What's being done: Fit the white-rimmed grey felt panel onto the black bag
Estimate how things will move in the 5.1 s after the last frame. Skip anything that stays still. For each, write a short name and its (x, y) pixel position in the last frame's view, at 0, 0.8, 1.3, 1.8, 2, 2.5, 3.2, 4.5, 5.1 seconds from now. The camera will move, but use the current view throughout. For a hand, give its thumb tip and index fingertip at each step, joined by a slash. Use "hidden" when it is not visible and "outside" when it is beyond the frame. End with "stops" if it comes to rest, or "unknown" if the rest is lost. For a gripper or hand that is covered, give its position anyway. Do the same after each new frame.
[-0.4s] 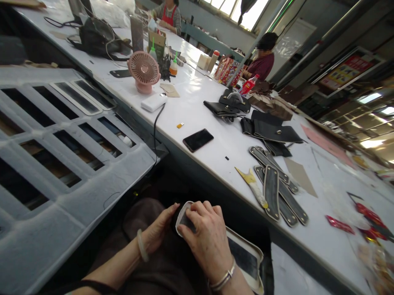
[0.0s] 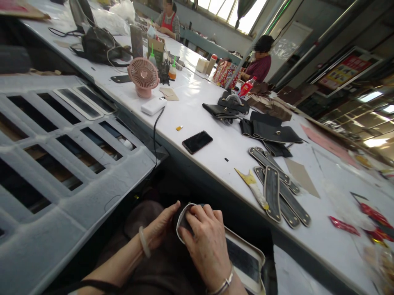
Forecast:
black bag with handle: (206, 266) (206, 268) (213, 274) (216, 276) (217, 273) (213, 273) (215, 274) (187, 255) (184, 257)
left hand: (180, 203)/(189, 208) (182, 211)/(188, 207) (188, 222)/(186, 228) (184, 217)/(182, 225) (191, 214)/(188, 213) (191, 209)/(188, 209) (183, 218)/(181, 220) unknown
right hand: (183, 225)/(184, 223) (183, 226)/(185, 220) (196, 213)/(192, 219) (195, 206)/(187, 207) (195, 206)/(189, 208) (192, 207)/(190, 211) (191, 207)/(186, 210) (185, 224)/(184, 221) (185, 222)/(181, 218)

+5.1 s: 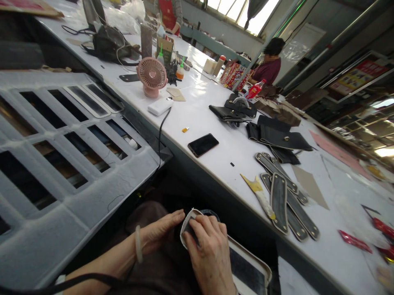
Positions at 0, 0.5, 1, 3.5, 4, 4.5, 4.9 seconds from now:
white-rimmed grey felt panel: (227, 256) (229, 257) (232, 257) (231, 259) (216, 251) (225, 261) (225, 258)
black bag with handle: (188, 266) (189, 266) (192, 266) outside (216, 287) outside (224, 293)
left hand: (186, 215)/(195, 215) (187, 218)/(193, 213) (193, 221)/(198, 213) (256, 259)/(259, 262) (248, 253)/(251, 257) (246, 255)/(253, 261) (247, 261)/(252, 267)

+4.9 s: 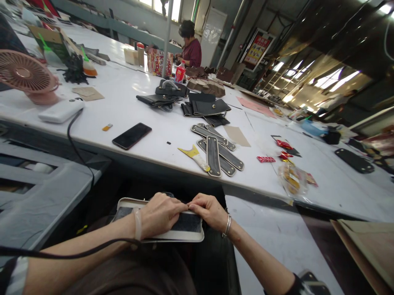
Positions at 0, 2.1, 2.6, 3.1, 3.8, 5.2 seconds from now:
black bag with handle: (160, 248) (154, 248) (149, 247) (154, 245) (154, 245) (153, 251)
left hand: (178, 212)/(186, 214) (141, 201)/(141, 205) (144, 201)/(144, 206) (141, 189)/(139, 195) (142, 204)/(134, 213) (191, 237)/(186, 233)
right hand: (189, 206)/(186, 211) (135, 197)/(133, 212) (119, 200)/(115, 208) (138, 202)/(132, 197) (175, 207)/(167, 202) unknown

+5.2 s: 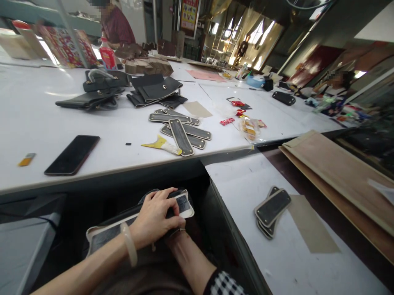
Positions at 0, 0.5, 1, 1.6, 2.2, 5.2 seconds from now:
black bag with handle: (148, 254) (150, 253) (149, 251) (149, 252) (145, 255) (154, 245)
left hand: (181, 220)/(177, 219) (180, 217)/(176, 212) (181, 217)/(175, 212) (161, 221)/(162, 225) (139, 237)/(142, 243) (192, 200)/(193, 200)

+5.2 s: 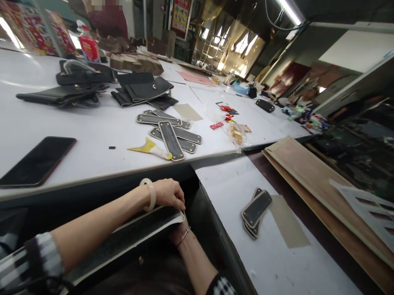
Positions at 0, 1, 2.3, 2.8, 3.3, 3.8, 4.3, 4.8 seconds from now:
white-rimmed grey felt panel: (126, 242) (132, 234) (127, 239) (131, 235) (127, 239) (129, 239) stops
black bag with handle: (142, 262) (141, 255) (140, 256) (141, 253) (140, 255) (141, 254) stops
yellow notched scraper: (151, 149) (151, 149) (184, 201) (188, 203) (192, 206) (194, 233) (192, 232) (189, 235)
left hand: (184, 209)/(185, 209) (182, 212)/(184, 215) (174, 233)/(188, 216) (172, 228)/(184, 214) (174, 234)/(185, 215) (171, 230)/(180, 220) (170, 228)/(182, 218) (169, 225)/(181, 218)
right hand: (183, 199)/(167, 207) (192, 172)/(191, 175) (168, 201)/(163, 204) unknown

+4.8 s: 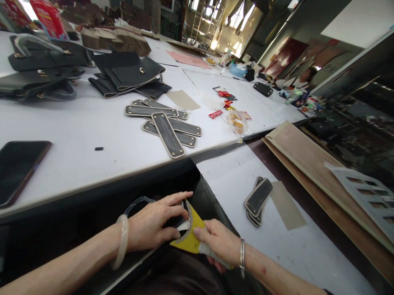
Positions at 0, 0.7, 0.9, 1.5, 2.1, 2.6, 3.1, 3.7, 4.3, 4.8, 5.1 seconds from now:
white-rimmed grey felt panel: (132, 256) (129, 254) (127, 254) (123, 263) (127, 258) (130, 262) (135, 253) (135, 254) (135, 255) (134, 259) (131, 263)
black bag with handle: (148, 270) (149, 269) (148, 272) (139, 290) (146, 280) (149, 283) (153, 271) (152, 273) (151, 276) (151, 280) (149, 283)
yellow notched scraper: (197, 238) (193, 242) (191, 242) (170, 266) (195, 225) (208, 220) (192, 197) (190, 196) (191, 201) (192, 205) (190, 214)
left hand: (175, 235)/(188, 225) (169, 230)/(186, 216) (168, 228)/(188, 206) (177, 202)/(182, 201) (178, 203)/(182, 207) (181, 203)/(181, 213) (175, 202)/(172, 177) unknown
right hand: (192, 228)/(196, 242) (188, 229)/(190, 249) (185, 228)/(188, 251) (178, 245)/(164, 268) (191, 216)/(184, 209) (201, 215)/(196, 225) (179, 185)/(191, 189) (173, 188)/(185, 187) (175, 190)/(186, 192) (178, 193)/(189, 196) (178, 197)/(189, 204)

